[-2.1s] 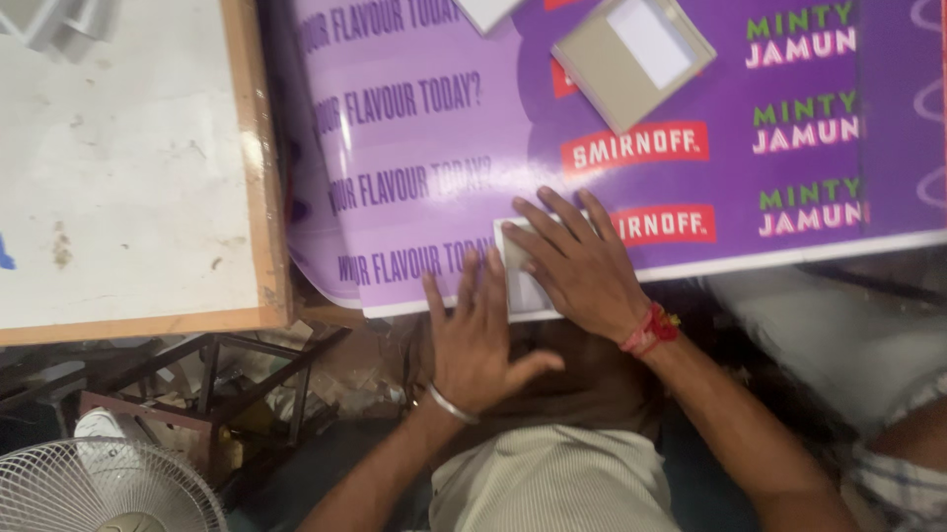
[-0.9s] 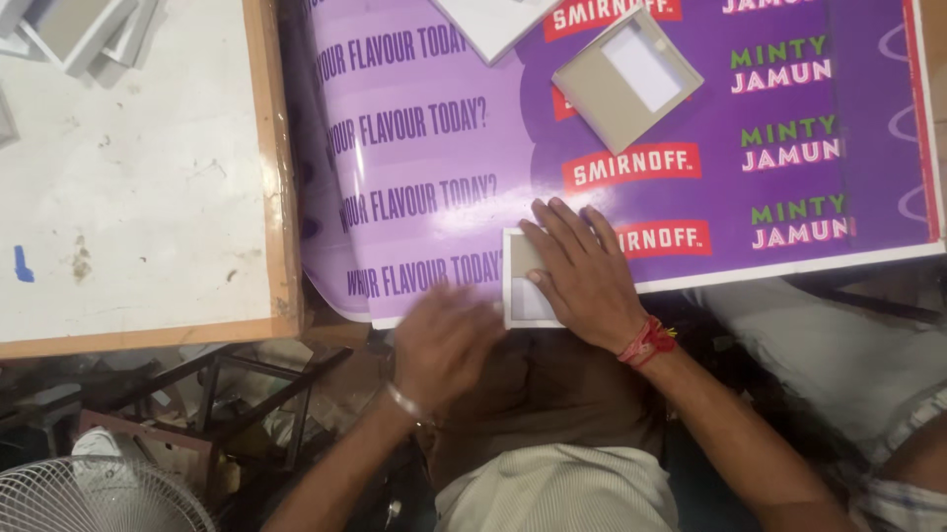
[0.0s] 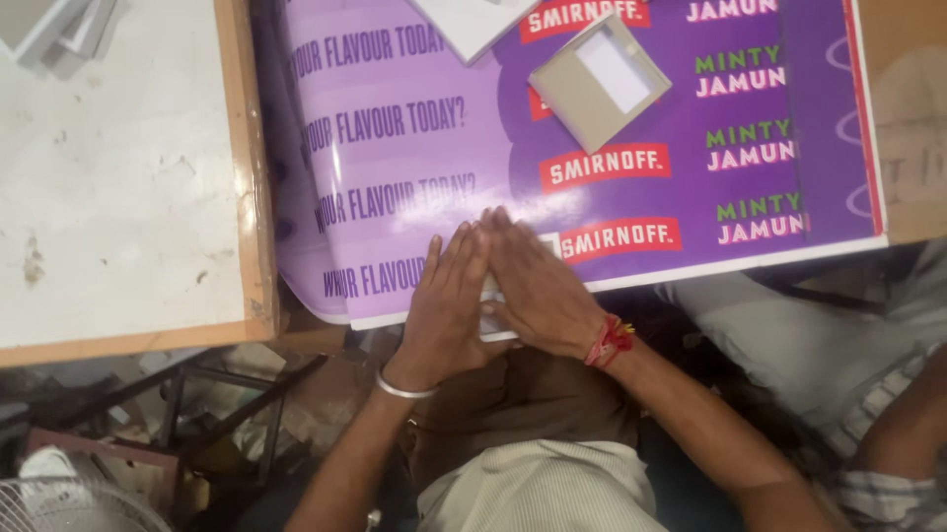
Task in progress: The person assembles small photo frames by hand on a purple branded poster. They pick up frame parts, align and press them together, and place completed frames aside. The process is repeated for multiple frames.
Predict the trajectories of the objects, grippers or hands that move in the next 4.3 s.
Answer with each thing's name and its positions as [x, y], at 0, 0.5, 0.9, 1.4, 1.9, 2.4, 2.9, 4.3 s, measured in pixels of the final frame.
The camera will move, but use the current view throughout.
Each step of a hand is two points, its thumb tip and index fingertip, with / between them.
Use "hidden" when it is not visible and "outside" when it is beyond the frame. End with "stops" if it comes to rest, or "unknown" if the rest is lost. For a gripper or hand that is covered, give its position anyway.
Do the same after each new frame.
small white-edged photo frame: [518, 287] [533, 204] hidden hidden hidden hidden hidden hidden
small grey-backed photo frame: [599, 83] [599, 83] [599, 83] [566, 202] [552, 212] [560, 223] [568, 236] [587, 258]
left hand: [515, 336]/[486, 232] [511, 238]/[494, 120] [562, 259]/[545, 187] [516, 246]/[490, 196] [511, 245]/[497, 203] [519, 247]/[506, 205] [520, 252]/[514, 210] [542, 276]/[535, 275]
right hand: [475, 301]/[479, 223] [603, 312]/[634, 279] [549, 162]/[593, 96] [525, 297]/[539, 253] [591, 183]/[580, 151] [599, 190]/[592, 147] [609, 207]/[592, 186] [551, 208]/[557, 202]

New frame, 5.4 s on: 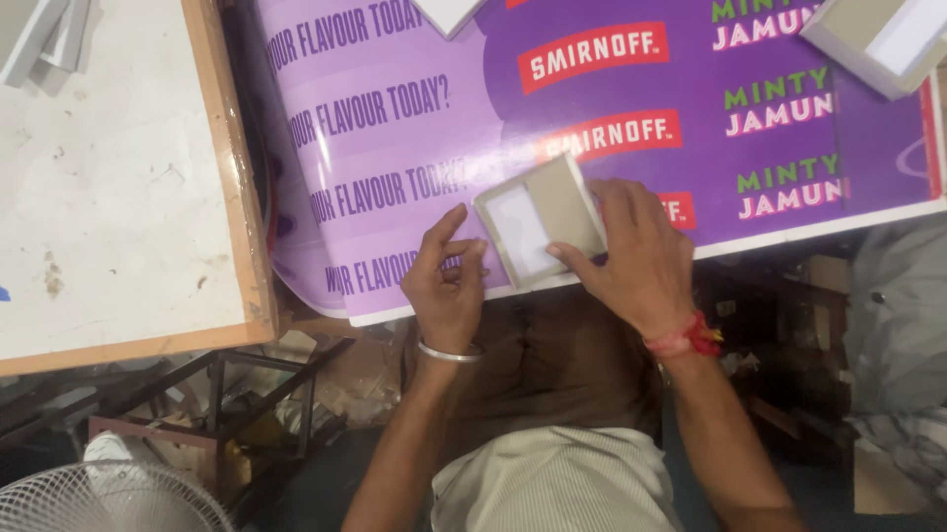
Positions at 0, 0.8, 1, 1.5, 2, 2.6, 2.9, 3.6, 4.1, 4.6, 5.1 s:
small grey-backed photo frame: [540, 220] [540, 213] [538, 220] [536, 218] [532, 218] [534, 208] [536, 209] [531, 196] [544, 198] [538, 225] [516, 233]
left hand: [475, 242]/[460, 209] [484, 197]/[473, 200] [483, 226]/[484, 222] [469, 207]/[453, 169] [528, 263]/[506, 225] [522, 270]/[498, 233] [525, 285]/[475, 199] [524, 276]/[479, 130] [539, 255]/[507, 154] [564, 261]/[481, 183] [533, 260]/[465, 187]
right hand: [553, 247]/[593, 195] [545, 233]/[574, 175] [548, 238]/[574, 182] [547, 240]/[573, 186] [545, 237]/[571, 181] [545, 236]/[576, 185] [541, 243]/[584, 184] [555, 251]/[527, 124] [557, 250]/[531, 148] [543, 269]/[525, 185] [524, 252]/[519, 190]

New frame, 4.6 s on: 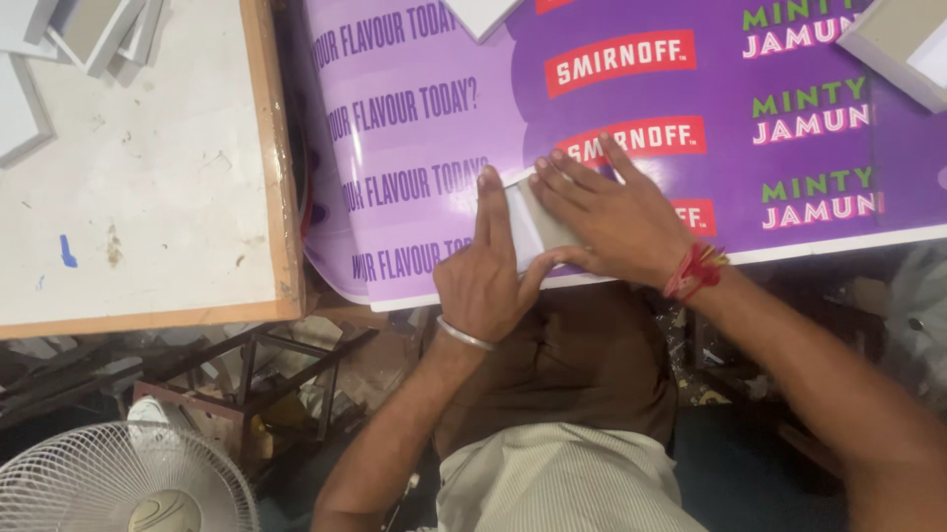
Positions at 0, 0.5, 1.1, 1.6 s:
small grey-backed photo frame: [545, 219] [522, 225] stops
left hand: [568, 255]/[489, 175] [537, 252]/[473, 178] [454, 184]/[447, 162] [551, 279]/[484, 209]
right hand: [549, 264]/[535, 180] [530, 245]/[528, 184] [531, 236]/[526, 180] [532, 231]/[528, 178]

